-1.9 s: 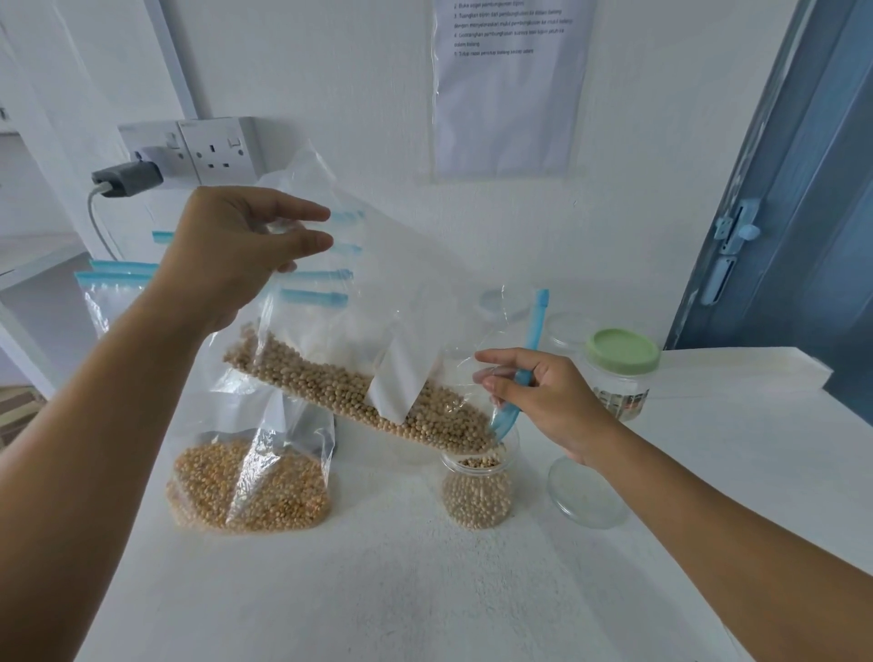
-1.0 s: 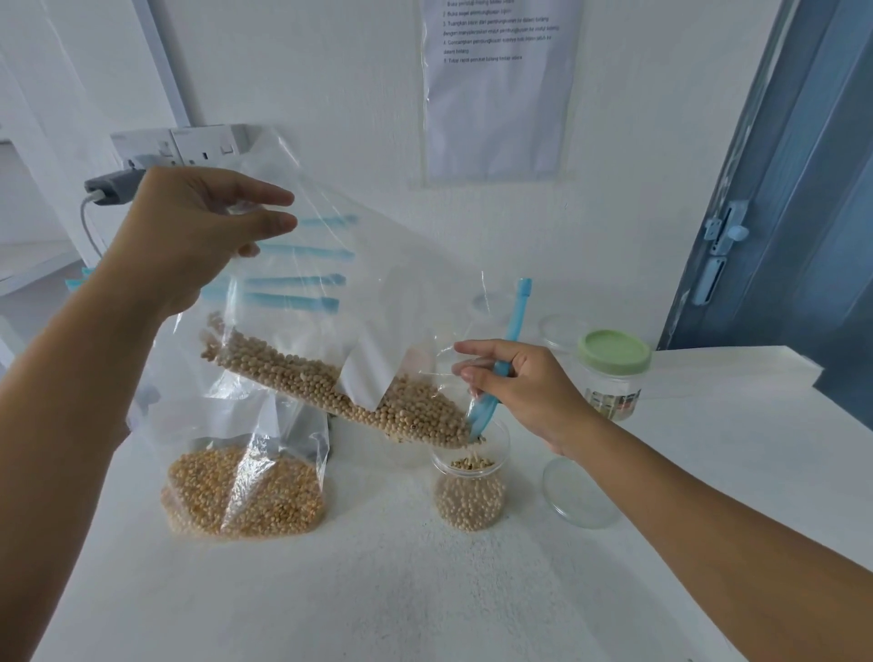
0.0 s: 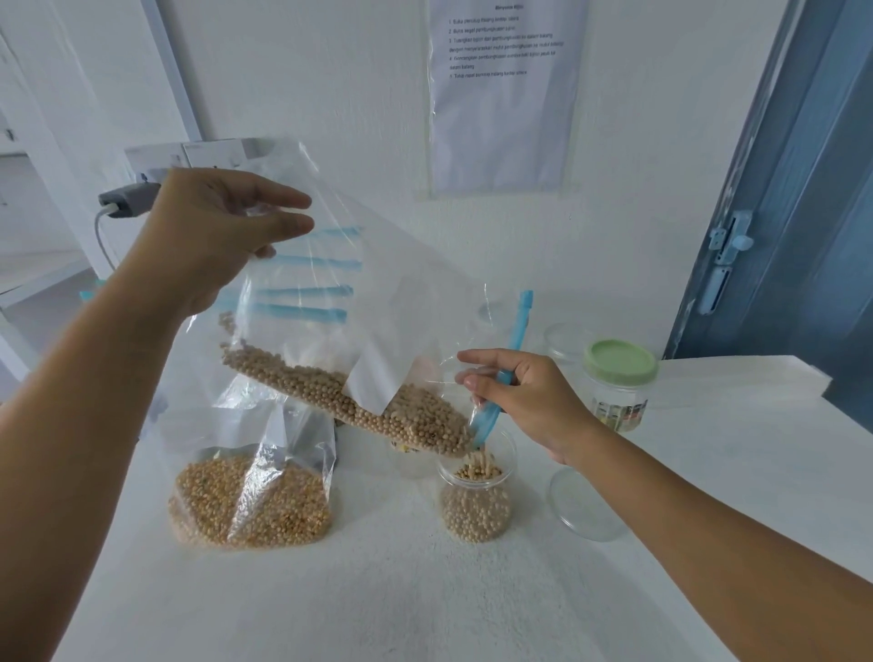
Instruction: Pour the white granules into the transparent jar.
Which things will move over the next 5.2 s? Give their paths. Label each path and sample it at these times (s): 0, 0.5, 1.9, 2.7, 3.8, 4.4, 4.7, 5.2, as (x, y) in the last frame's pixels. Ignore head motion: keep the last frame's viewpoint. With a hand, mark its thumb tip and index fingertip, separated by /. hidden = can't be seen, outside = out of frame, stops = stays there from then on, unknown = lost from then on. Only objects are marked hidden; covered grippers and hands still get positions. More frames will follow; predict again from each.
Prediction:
left hand: (310, 213)/(306, 188) (317, 214)/(312, 186) (308, 208)/(301, 182) (312, 210)/(308, 185) (315, 217)/(310, 191) (317, 232)/(306, 195) (309, 218)/(302, 180) (326, 214)/(320, 178)

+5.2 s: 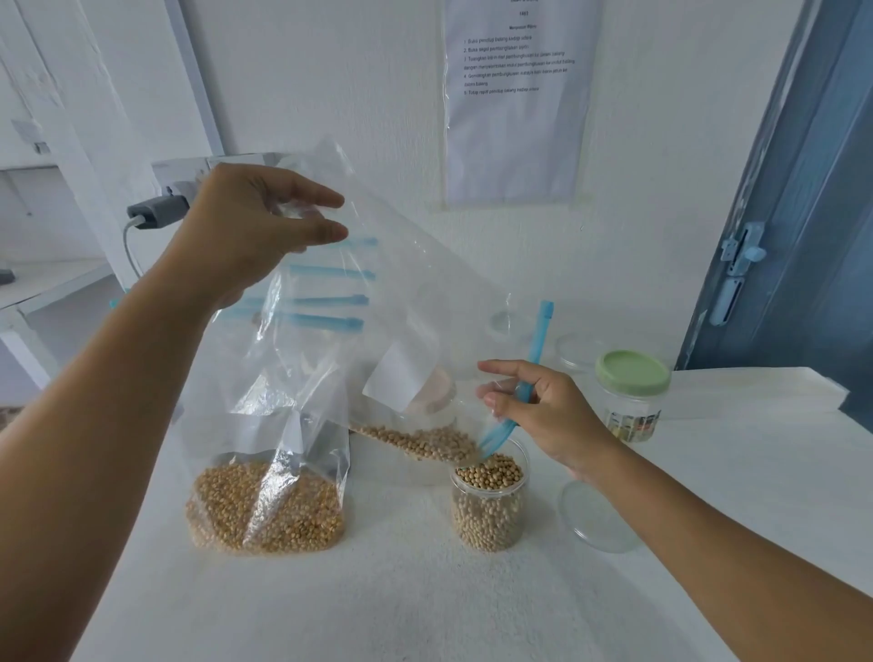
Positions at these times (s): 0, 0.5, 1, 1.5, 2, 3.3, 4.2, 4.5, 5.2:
clear zip bag with blue seal: (393, 325) (394, 328) (395, 320) (408, 314) (411, 319) (425, 327) (417, 344) (424, 343) (435, 335)
left hand: (348, 227)/(342, 192) (350, 227)/(346, 195) (349, 215)/(342, 185) (386, 206)/(382, 176) (374, 217)/(372, 187) (374, 257)/(430, 233) (329, 290)/(363, 283) (346, 319)/(386, 291) (343, 262)/(394, 276)
right hand: (488, 395)/(480, 365) (480, 422)/(477, 371) (485, 405)/(484, 361) (493, 408)/(489, 366) (498, 407)/(494, 366) (503, 416)/(500, 380) (496, 428)/(483, 407) (494, 430)/(480, 408) (486, 445)/(483, 408)

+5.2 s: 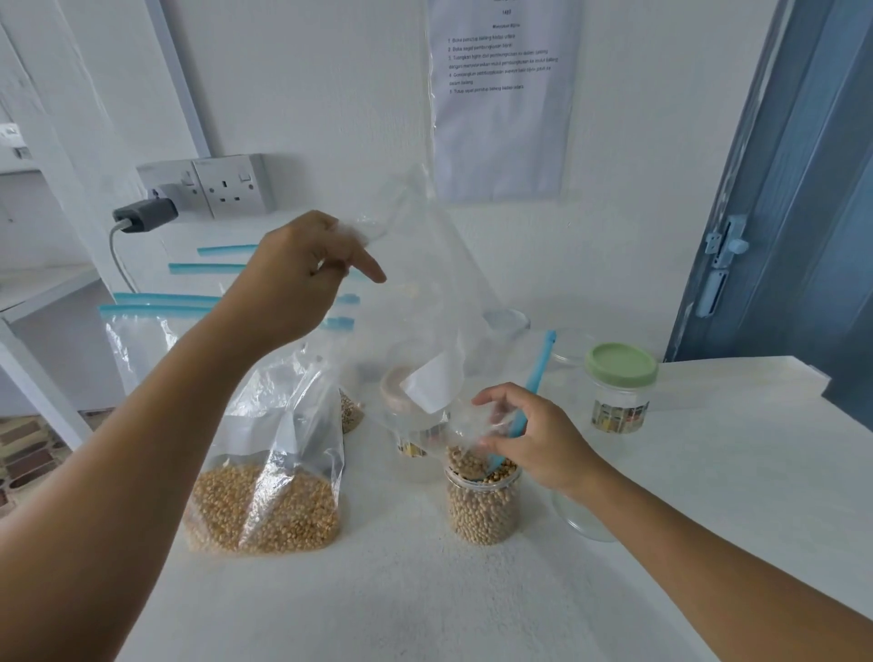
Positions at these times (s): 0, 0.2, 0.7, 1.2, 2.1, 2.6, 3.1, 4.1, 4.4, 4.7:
clear zip bag with blue seal: (426, 332) (428, 331) (425, 332) (417, 336) (426, 351) (428, 356) (436, 365) stops
left hand: (332, 262)/(384, 274) (344, 253)/(383, 262) (352, 253)/(392, 265) (363, 350)/(375, 316) (445, 429)/(460, 421) (454, 433)/(467, 429) (458, 441)/(472, 427) (464, 432)/(474, 415) stops
right hand: (479, 440)/(475, 404) (483, 427)/(479, 401) (476, 437)/(473, 408) (485, 433)/(480, 408) (484, 427)/(481, 397) (488, 434)/(484, 397) (490, 431)/(490, 395) stops

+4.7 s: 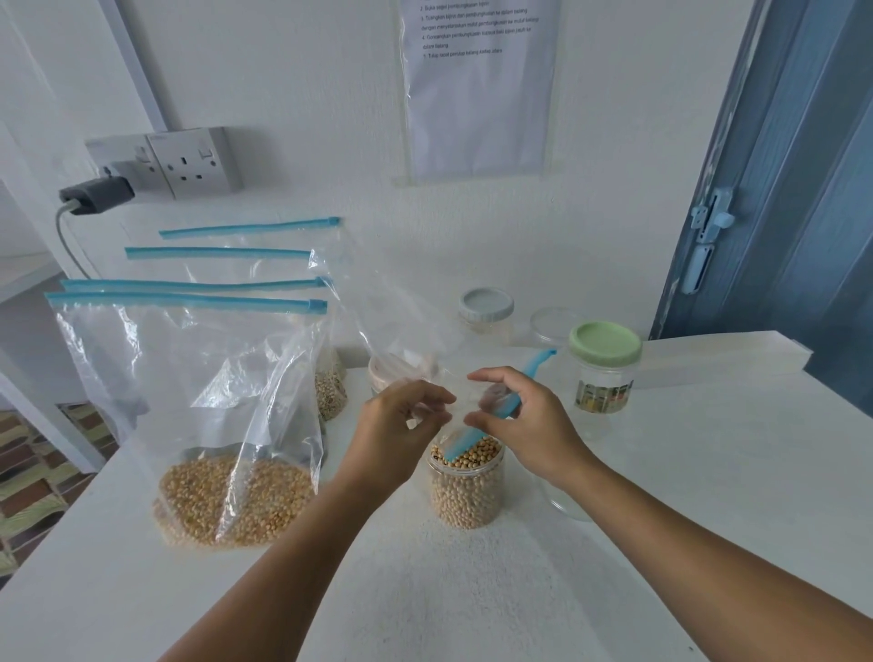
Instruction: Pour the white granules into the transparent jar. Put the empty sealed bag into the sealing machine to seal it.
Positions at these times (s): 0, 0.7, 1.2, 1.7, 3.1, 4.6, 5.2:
clear zip bag with blue seal: (416, 352) (416, 355) (421, 359) (426, 371) (432, 377) (475, 347) (486, 356)
left hand: (444, 413)/(452, 400) (428, 417)/(444, 404) (415, 412)/(436, 398) (413, 421)/(440, 404) (425, 418)/(442, 392) (415, 318)/(454, 296) (510, 212)/(513, 235)
right hand: (468, 413)/(470, 376) (469, 414)/(469, 376) (473, 410)/(467, 371) (478, 409)/(468, 375) (467, 410)/(471, 373) (550, 315)/(516, 305) (588, 254)/(589, 273)

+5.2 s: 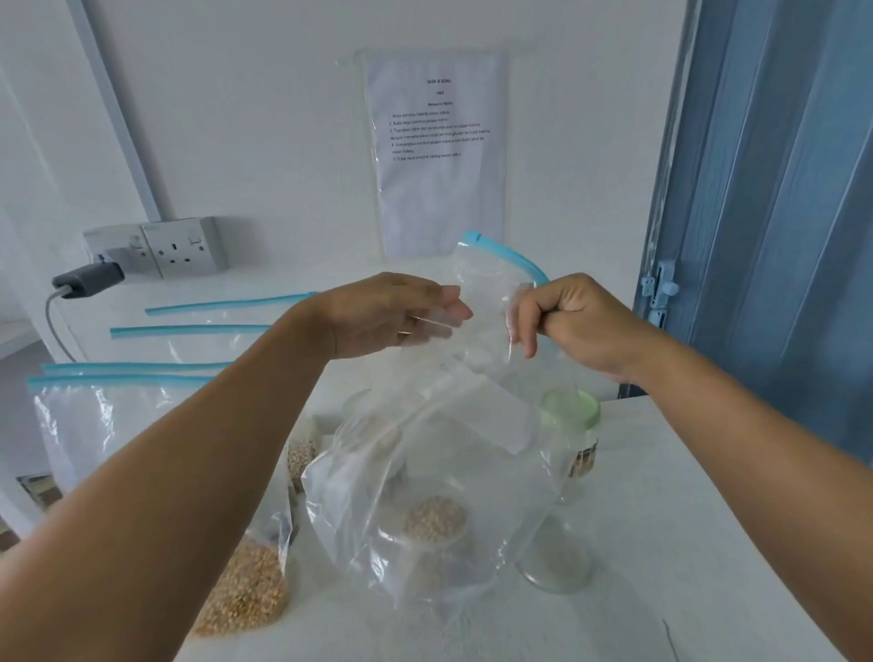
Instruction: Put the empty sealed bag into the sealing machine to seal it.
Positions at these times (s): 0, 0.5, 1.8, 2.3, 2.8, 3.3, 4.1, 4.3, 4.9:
clear zip bag with blue seal: (443, 430) (438, 394) (541, 459) (793, 464) (798, 560) (787, 559) (765, 554) (745, 543) (750, 533)
long white box-shaped sealer: (641, 420) (641, 420) (641, 420) (641, 420) (641, 420) (641, 420) (744, 382) (738, 400) (690, 409)
left hand: (460, 301)/(465, 318) (410, 305)/(418, 288) (463, 358)/(466, 334) (696, 358)/(691, 343) (688, 472)/(683, 459) (689, 463)/(670, 420) (646, 405)/(655, 367) (646, 418)/(654, 381) (635, 434)/(638, 402)
right hand: (533, 333)/(528, 355) (511, 332)/(512, 292) (609, 383)/(601, 362) (832, 384)/(821, 370) (804, 485)/(781, 464) (735, 497)/(712, 459) (721, 487)/(698, 454) (703, 474)/(683, 443) (721, 498)/(695, 450)

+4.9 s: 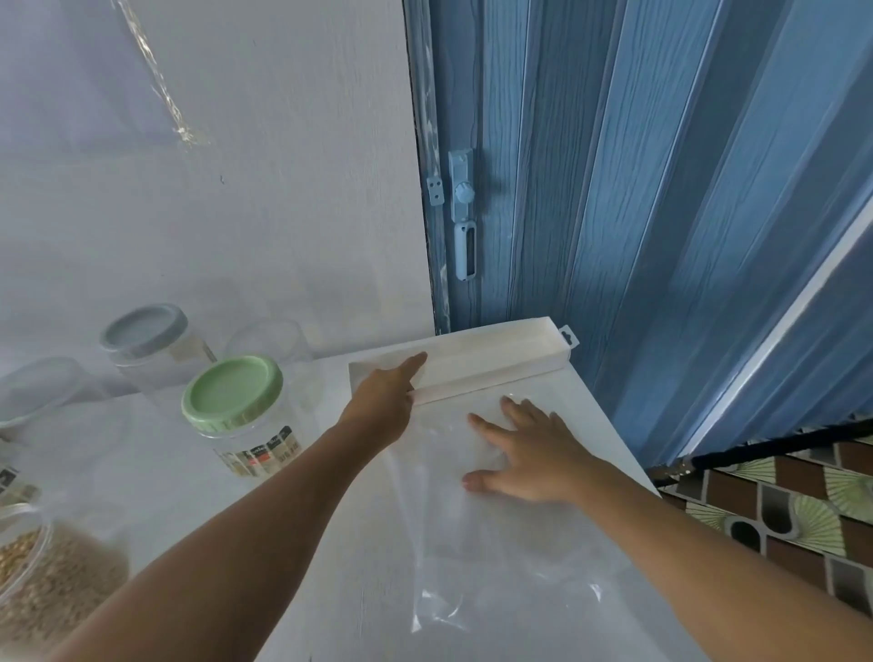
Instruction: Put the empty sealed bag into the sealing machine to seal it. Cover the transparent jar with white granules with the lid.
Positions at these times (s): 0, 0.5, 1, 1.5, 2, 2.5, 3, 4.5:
clear zip bag with blue seal: (505, 505) (481, 504) stops
round transparent jar lid: (214, 569) (214, 569) (214, 569) (214, 569) (214, 569) (214, 569) (205, 575) outside
left hand: (406, 391)/(420, 349) (486, 555)/(456, 457) (471, 607)/(445, 487) (484, 644)/(447, 490) (482, 639)/(447, 489) (264, 655)/(250, 508) outside outside/(25, 520)
right hand: (463, 477)/(469, 409) (505, 469)/(503, 424) (508, 558)/(515, 458) (510, 579)/(517, 461) (509, 580)/(517, 461) (413, 562)/(435, 459) (143, 653)/(206, 528) outside

